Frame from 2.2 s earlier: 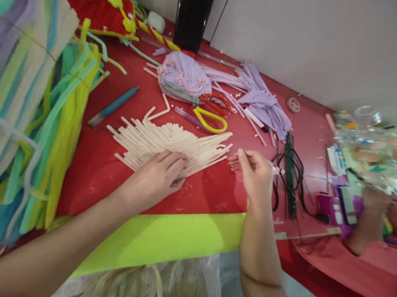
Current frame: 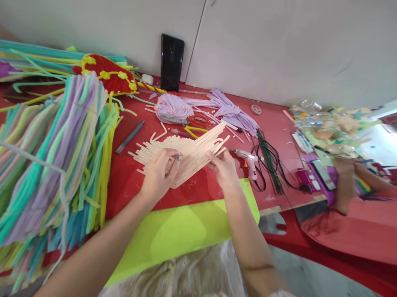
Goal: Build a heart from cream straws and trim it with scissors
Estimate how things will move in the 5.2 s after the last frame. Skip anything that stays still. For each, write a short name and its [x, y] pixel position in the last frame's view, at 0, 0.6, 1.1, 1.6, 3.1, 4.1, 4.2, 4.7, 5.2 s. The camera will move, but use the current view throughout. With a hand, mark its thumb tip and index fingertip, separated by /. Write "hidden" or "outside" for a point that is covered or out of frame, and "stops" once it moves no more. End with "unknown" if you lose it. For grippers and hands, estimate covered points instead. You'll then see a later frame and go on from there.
left hand: [176, 160]/[180, 156] [181, 165]/[186, 163] [183, 169]/[187, 166] [183, 170]/[187, 166] [184, 161]/[189, 165] [178, 160]/[184, 162] [176, 157]/[180, 160] [168, 147]/[171, 150] [163, 147]/[162, 158]
right hand: [209, 152]/[213, 148] [218, 152]/[213, 149] [202, 158]/[198, 153] [199, 161]/[195, 149] [200, 168]/[193, 165] [195, 160]/[183, 161] [193, 158]/[180, 158] [186, 132]/[178, 127] [196, 132]/[194, 124]

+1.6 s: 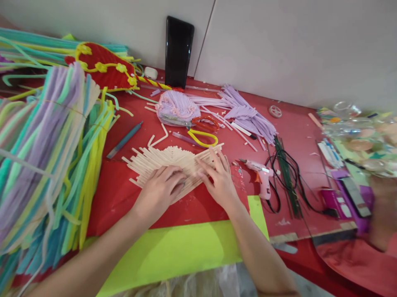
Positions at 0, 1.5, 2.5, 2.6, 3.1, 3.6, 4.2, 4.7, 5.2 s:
scissors with yellow and red handles: [191, 127] [191, 127] [191, 127] [191, 127] [191, 127] [192, 126] [230, 124] [240, 145] [240, 145]
left hand: [181, 184]/[186, 179] [180, 178]/[186, 182] [173, 176]/[180, 179] [170, 172]/[176, 176] [161, 160]/[166, 163] [156, 159]/[154, 171] [169, 168]/[170, 168] [159, 123]/[163, 120] [187, 186]/[187, 183]
right hand: [201, 173]/[197, 159] [200, 189]/[190, 188] [194, 177]/[177, 180] [192, 175]/[175, 176] [186, 141]/[177, 134] [201, 136]/[200, 127] [215, 129]/[227, 131] [225, 149]/[225, 160] [229, 148]/[227, 160]

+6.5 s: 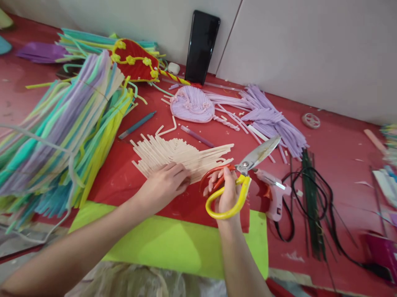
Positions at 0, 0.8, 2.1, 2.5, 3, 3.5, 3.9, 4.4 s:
scissors with yellow and red handles: [241, 171] [227, 172] [225, 171] [235, 170] stops
left hand: [187, 181]/[189, 178] [186, 180]/[188, 180] [186, 181]/[185, 182] [182, 185]/[185, 184] stops
right hand: [226, 166]/[220, 179] [213, 170]/[206, 185] [213, 168]/[207, 185] [222, 169]/[213, 185] [224, 168]/[215, 184] unknown

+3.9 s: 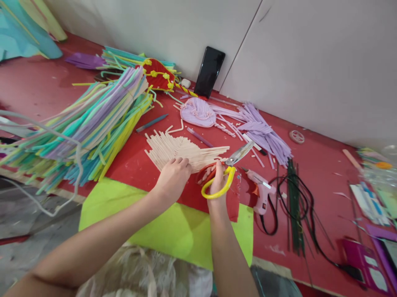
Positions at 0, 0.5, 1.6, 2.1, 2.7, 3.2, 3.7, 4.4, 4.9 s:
scissors with yellow and red handles: [228, 163] [229, 163] [228, 163] [228, 163] [229, 161] [237, 164] [242, 163] [240, 162] [239, 163]
right hand: [219, 160]/[213, 171] [218, 161]/[213, 172] [219, 162]/[213, 173] [219, 161]/[212, 174] [220, 161]/[214, 171] [227, 161]/[219, 173] [236, 163]/[224, 173] [231, 161]/[222, 172] [230, 162]/[221, 172]

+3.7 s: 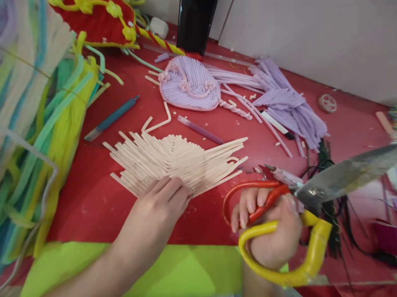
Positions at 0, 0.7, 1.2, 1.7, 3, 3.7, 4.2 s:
cream pipe-cleaner heart: [172, 166] [172, 166] [172, 166] [172, 166] [180, 122] [252, 79] outside
scissors with yellow and red handles: [308, 196] [300, 192] [297, 193] [316, 206] [336, 193] outside [237, 153]
left hand: [184, 199]/[190, 200] [186, 199]/[191, 198] [186, 200]/[192, 199] [120, 220]/[123, 201] [143, 149]/[138, 117] [244, 67]/[235, 36] unknown
right hand: [290, 195]/[263, 208] [279, 190]/[257, 206] [275, 190]/[254, 204] [289, 194]/[266, 200] [308, 186]/[259, 186] [367, 118]/[318, 131] [216, 148]/[203, 156]

